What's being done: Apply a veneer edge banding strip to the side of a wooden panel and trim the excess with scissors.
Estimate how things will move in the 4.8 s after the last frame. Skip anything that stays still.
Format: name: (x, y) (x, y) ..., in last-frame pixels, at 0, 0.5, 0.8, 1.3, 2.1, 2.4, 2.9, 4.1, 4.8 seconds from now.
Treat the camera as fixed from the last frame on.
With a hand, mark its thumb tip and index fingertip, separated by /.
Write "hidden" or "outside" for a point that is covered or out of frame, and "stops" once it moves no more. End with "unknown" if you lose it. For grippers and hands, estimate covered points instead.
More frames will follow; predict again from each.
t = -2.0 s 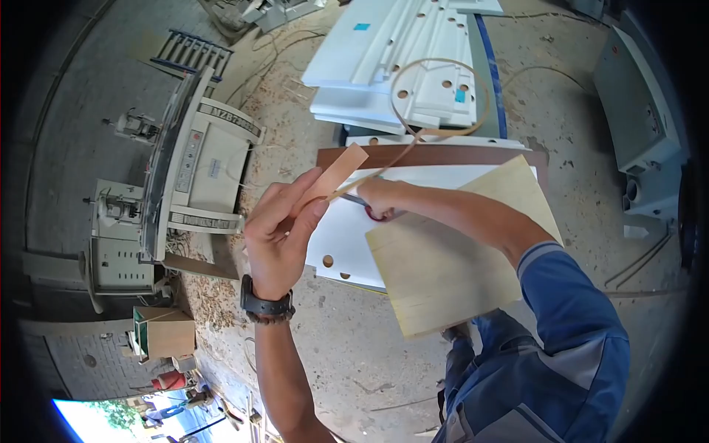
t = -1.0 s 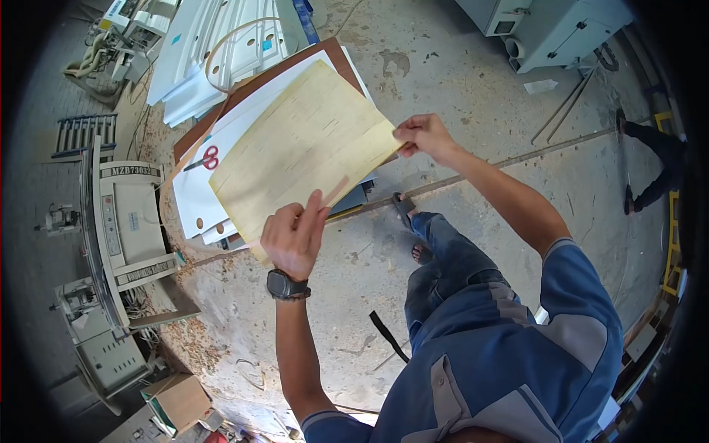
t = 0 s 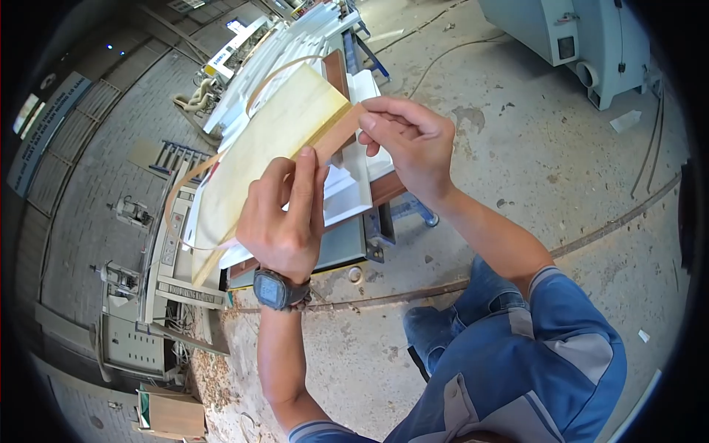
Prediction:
veneer edge banding strip: (183, 244) (190, 242) (190, 243) (191, 243) (194, 239) (195, 237) (192, 237) (187, 263) (194, 267)
left hand: (319, 175)/(308, 150) (309, 169)/(299, 150) (312, 168)/(300, 148) (312, 167)/(298, 150) (306, 167)/(297, 150) (305, 167)/(295, 149) (301, 172)/(296, 150) (281, 201)/(269, 185) (256, 228)/(245, 212)
right hand: (368, 119)/(363, 104) (359, 126)/(354, 111) (362, 125)/(355, 108) (357, 123)/(353, 111) (354, 125)/(352, 113) (351, 125)/(353, 117) (346, 126)/(350, 118) (327, 151)/(318, 142) (300, 180)/(284, 175)

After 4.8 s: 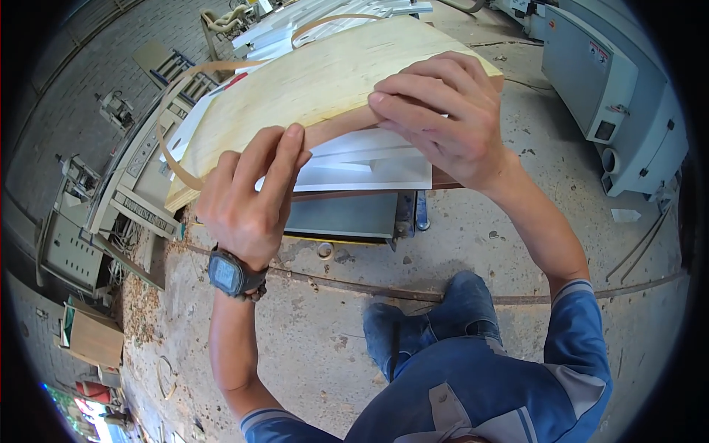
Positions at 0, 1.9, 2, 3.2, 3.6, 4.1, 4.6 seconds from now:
veneer edge banding strip: (188, 179) (228, 177) (225, 177) (199, 196) (197, 195) (199, 200) (185, 194)
left hand: (293, 157)/(297, 129) (218, 192)/(217, 170) (214, 192)/(213, 169) (185, 219)/(176, 206) (182, 214)/(176, 202) (184, 216)/(177, 208) (178, 202)/(166, 183)
right hand: (391, 122)/(383, 105) (297, 149)/(271, 148) (297, 148)/(270, 147) (301, 143)/(276, 132) (305, 140)/(276, 130) (295, 149)/(273, 139) (245, 168)/(238, 164)

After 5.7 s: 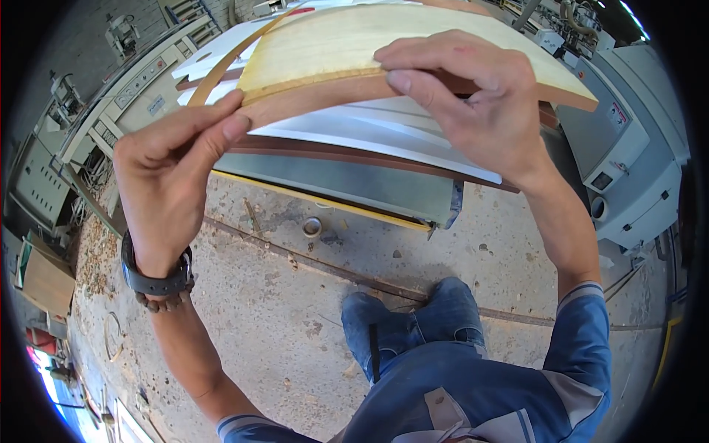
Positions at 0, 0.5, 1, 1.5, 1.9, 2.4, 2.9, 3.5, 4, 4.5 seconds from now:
light plywood panel: (393, 35) (393, 35) (393, 35) (393, 35) (393, 35) (393, 35) (412, 29) (440, 30) (462, 36) (472, 36)
veneer edge banding strip: (282, 104) (276, 101) (273, 109) (269, 105) (288, 97) (289, 100) (282, 116) (360, 133) (430, 146) (217, 67)
left hand: (237, 130)/(234, 98) (233, 118)/(241, 86) (232, 126)/(236, 93) (230, 116)/(236, 85) (241, 106)/(248, 81) (237, 118)/(236, 97) (265, 136)/(258, 100) (343, 151)/(342, 97) (394, 169)/(399, 108) (420, 171)/(421, 111)
right hand: (401, 73)/(393, 66) (359, 108)/(346, 70) (363, 110)/(352, 58) (334, 109)/(340, 71) (403, 82)/(394, 53) (421, 84)/(429, 71) (459, 76)/(448, 50) (418, 91)/(409, 67) (457, 97)/(442, 69) (473, 99)/(454, 72)

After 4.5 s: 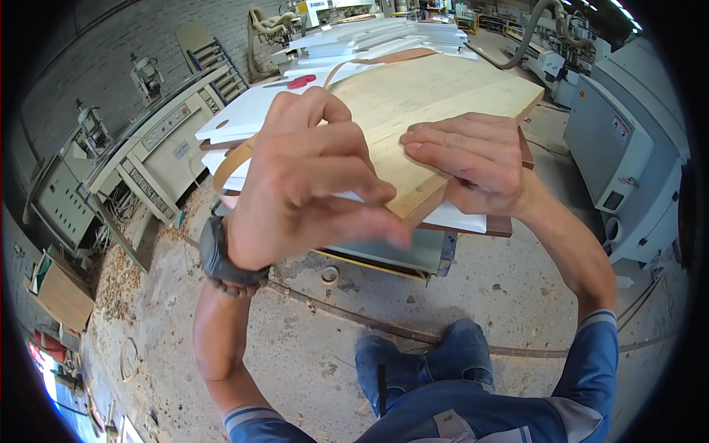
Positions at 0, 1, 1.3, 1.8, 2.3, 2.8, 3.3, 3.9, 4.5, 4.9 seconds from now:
light plywood panel: (432, 109) (439, 121) (443, 118) (445, 115) (460, 118) (460, 118) (460, 118) (460, 118) (460, 118) (458, 124)
veneer edge banding strip: (227, 168) (299, 276) (304, 190) (297, 165) (358, 198) (493, 225) (518, 197) (520, 196) (516, 189) (506, 202)
left hand: (385, 239)/(380, 193) (304, 122)/(301, 122) (243, 111)/(247, 82) (242, 109)/(241, 91) (224, 118)/(237, 124) (492, 258)/(497, 204) (489, 203)/(514, 184) (481, 194)/(510, 178) (481, 183)/(496, 173) (469, 193)/(492, 184)
right hand: (443, 164)/(418, 146) (503, 179)/(496, 158) (509, 181)/(503, 169) (527, 176)/(524, 156) (542, 221)/(560, 189) (540, 220)/(557, 191) (544, 210)/(561, 186) (551, 206)/(564, 187) (541, 221)/(552, 173) (531, 205)/(540, 198)

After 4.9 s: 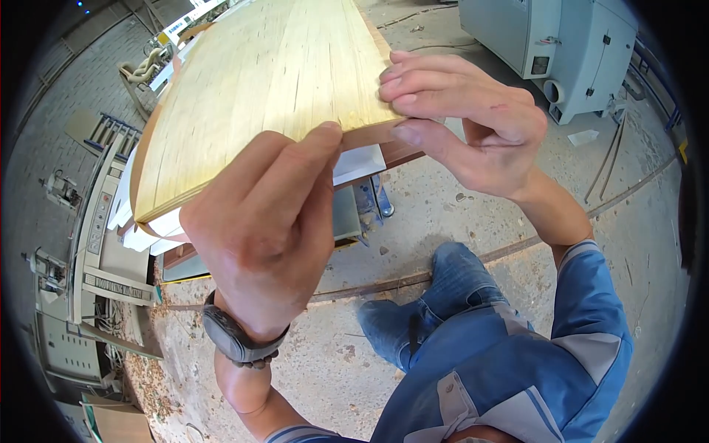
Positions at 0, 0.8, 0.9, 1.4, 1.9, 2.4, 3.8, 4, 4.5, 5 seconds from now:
light plywood panel: (271, 83) (247, 85) (247, 85) (247, 85) (247, 85) (245, 80) (233, 91) (234, 91) (233, 91) (239, 78)
veneer edge banding strip: (357, 137) (280, 145) (275, 141) (282, 136) (279, 136) (282, 129) (247, 228) (235, 238) (235, 232) (251, 229)
left hand: (306, 154)/(322, 130) (251, 175)/(241, 147) (248, 172)/(239, 143) (252, 167)/(250, 134) (249, 170)/(248, 134) (245, 170)/(244, 134) (116, 203)/(134, 191) (158, 178)/(176, 166) (153, 168)/(180, 166) (161, 153)/(173, 164)
right hand: (401, 120)/(402, 107) (370, 90)/(356, 75) (370, 88)/(354, 73) (377, 85)/(349, 70) (362, 111)/(330, 88) (370, 109)/(336, 82) (331, 102)/(310, 83) (327, 101)/(308, 84) (329, 98)/(310, 81) (341, 94)/(323, 72)

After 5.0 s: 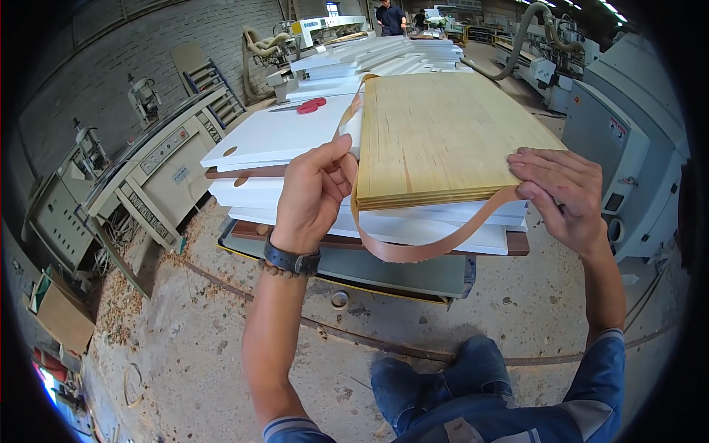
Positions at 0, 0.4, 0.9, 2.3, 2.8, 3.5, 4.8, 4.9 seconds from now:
veneer edge banding strip: (404, 254) (405, 260) (415, 259) (433, 228) (443, 224) (436, 199) (448, 173) (447, 170)
left hand: (336, 137)/(345, 155) (325, 144)/(342, 155) (332, 166)/(344, 171) (254, 244)/(238, 204) (371, 187)/(379, 160) (328, 229)/(330, 210) (371, 188)/(354, 192) (369, 186)/(352, 190)
right hand: (524, 189)/(521, 167) (521, 188)/(520, 168) (524, 186)/(524, 167) (525, 164)/(523, 153) (527, 165)/(525, 152) (534, 164)/(531, 152) (505, 175)/(503, 153) (506, 173)/(503, 151)

